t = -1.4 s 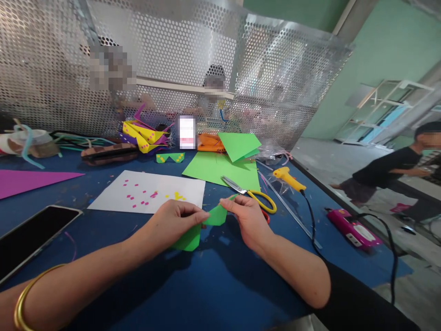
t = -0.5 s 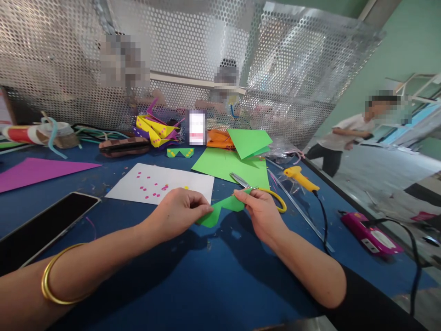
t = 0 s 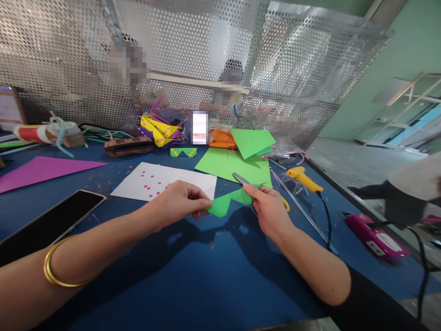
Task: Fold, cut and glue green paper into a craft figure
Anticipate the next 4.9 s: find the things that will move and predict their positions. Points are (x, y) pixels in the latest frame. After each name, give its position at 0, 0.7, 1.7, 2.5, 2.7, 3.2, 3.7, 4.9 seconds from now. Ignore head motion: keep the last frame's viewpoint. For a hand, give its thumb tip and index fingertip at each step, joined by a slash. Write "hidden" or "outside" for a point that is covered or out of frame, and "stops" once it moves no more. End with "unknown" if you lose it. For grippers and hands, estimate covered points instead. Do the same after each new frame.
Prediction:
plain green folded paper glasses: (230, 198) (229, 199) (226, 200) (225, 205) (220, 211) (218, 216) (217, 214) (217, 207)
left hand: (215, 202)/(211, 210) (212, 206)/(207, 214) (210, 206)/(204, 211) (218, 208)/(211, 215) (219, 209)/(215, 217) (220, 212)/(215, 220) (218, 211)/(210, 221) (213, 209)/(207, 218)
right hand: (242, 185)/(251, 193) (242, 185)/(248, 193) (239, 187)/(243, 194) (237, 189)/(240, 195) (231, 195)/(234, 200) (231, 196)/(237, 202) (233, 196)/(237, 202) (232, 195)/(231, 197)

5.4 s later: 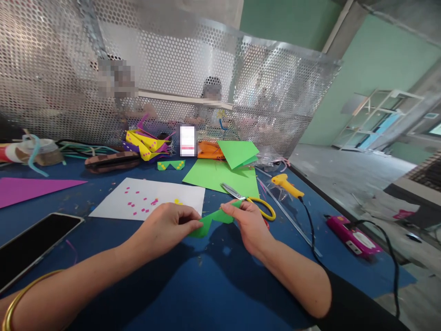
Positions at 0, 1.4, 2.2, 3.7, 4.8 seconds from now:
plain green folded paper glasses: (213, 218) (217, 205) (217, 203) (219, 271) (221, 264)
left hand: (201, 223)/(197, 233) (197, 207)/(191, 218) (199, 209)/(197, 209) (211, 307)/(214, 314) (215, 288)/(208, 294)
right hand: (221, 205)/(224, 209) (232, 194)/(237, 200) (229, 201)/(229, 201) (232, 304)/(221, 307) (226, 294)/(227, 306)

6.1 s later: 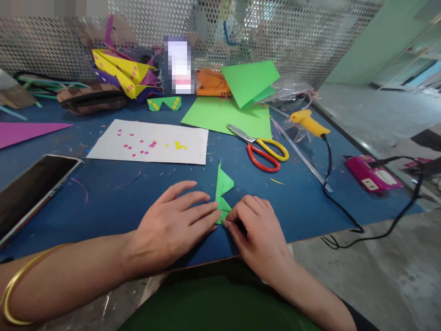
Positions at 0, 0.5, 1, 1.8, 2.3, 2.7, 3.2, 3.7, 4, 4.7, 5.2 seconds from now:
plain green folded paper glasses: (222, 196) (222, 196) (221, 195) (221, 195) (223, 196) (221, 197) (221, 197) (204, 179) (201, 164) (203, 196) (206, 199)
left hand: (215, 222)/(222, 215) (225, 253)/(222, 221) (222, 246)/(216, 234) (219, 236)/(221, 214) (216, 229)/(221, 212) (214, 232)/(221, 211) (214, 218)/(211, 221) (189, 179)/(185, 187) (176, 160)/(183, 160) (193, 173)/(197, 172) (206, 223)/(222, 220)
right hand: (228, 218)/(232, 226) (229, 222)/(227, 223) (228, 239)/(219, 228) (230, 239)/(221, 228) (232, 239)/(220, 229) (235, 242)/(222, 230) (236, 244)/(223, 230) (239, 181)/(229, 154) (227, 164)/(220, 160) (230, 204)/(224, 199) (231, 238)/(216, 229)

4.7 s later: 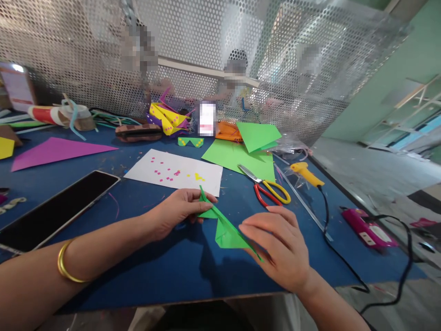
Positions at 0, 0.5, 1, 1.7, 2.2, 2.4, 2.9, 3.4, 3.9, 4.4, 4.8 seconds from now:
plain green folded paper glasses: (223, 225) (224, 228) (226, 236) (225, 233) stops
left hand: (217, 203)/(217, 202) (224, 251)/(237, 251) (227, 257)/(237, 257) (228, 256)/(229, 263) (229, 259)/(228, 261) (229, 254)/(228, 261) (229, 251)/(228, 259) (226, 249)/(220, 255) (230, 281)/(222, 275) (228, 286)/(220, 281) (230, 282)/(218, 277)
right hand: (248, 236)/(244, 230) (245, 270)/(231, 259) (247, 260)/(235, 262) (244, 259)/(235, 259) (239, 253)/(236, 256) (238, 248)/(238, 257) (237, 248)/(242, 255) (237, 247)/(239, 252) (236, 248)/(239, 248) (233, 244)/(238, 244) (235, 246)/(239, 244)

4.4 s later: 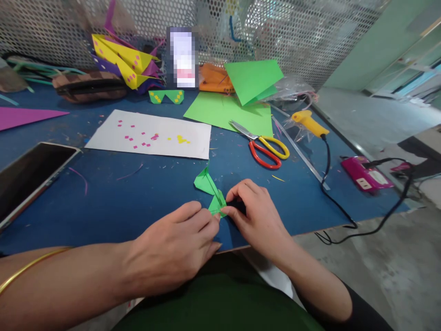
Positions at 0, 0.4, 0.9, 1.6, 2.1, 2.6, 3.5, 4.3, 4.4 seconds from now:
plain green folded paper glasses: (212, 194) (214, 194) (213, 195) (211, 193) (203, 181) (209, 187) (213, 180) (218, 167) (223, 164)
left hand: (221, 243)/(212, 240) (221, 241)/(210, 237) (217, 232)/(207, 235) (216, 191)/(200, 212) (214, 200)/(200, 214) (218, 208)/(202, 221) (190, 166)/(196, 172) (192, 158)/(197, 161) (191, 159)/(191, 155)
right hand: (225, 205)/(229, 205) (227, 207)/(230, 205) (227, 208)/(230, 204) (237, 206)/(226, 217) (226, 209)/(218, 212) (231, 199)/(220, 195) (214, 170)/(218, 180) (243, 175)/(242, 173) (247, 176)/(252, 177)

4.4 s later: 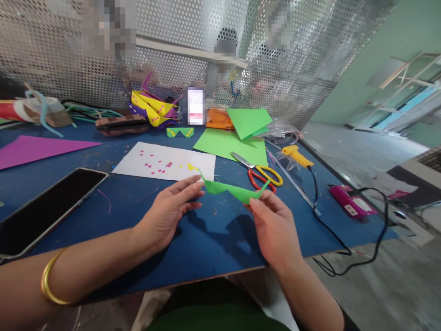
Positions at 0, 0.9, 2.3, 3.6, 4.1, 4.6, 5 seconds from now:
plain green folded paper glasses: (229, 190) (223, 220) stops
left hand: (205, 186)/(203, 182) (223, 246)/(229, 250) (224, 242)/(219, 248) (223, 251)/(225, 248) (226, 266)/(222, 262) (224, 266)/(220, 259) (225, 265)/(227, 256)
right hand: (248, 201)/(252, 202) (239, 245)/(228, 246) (235, 240)/(232, 244) (234, 240)/(237, 246) (235, 242)/(233, 239) (245, 262)/(231, 252) (241, 268)/(226, 256)

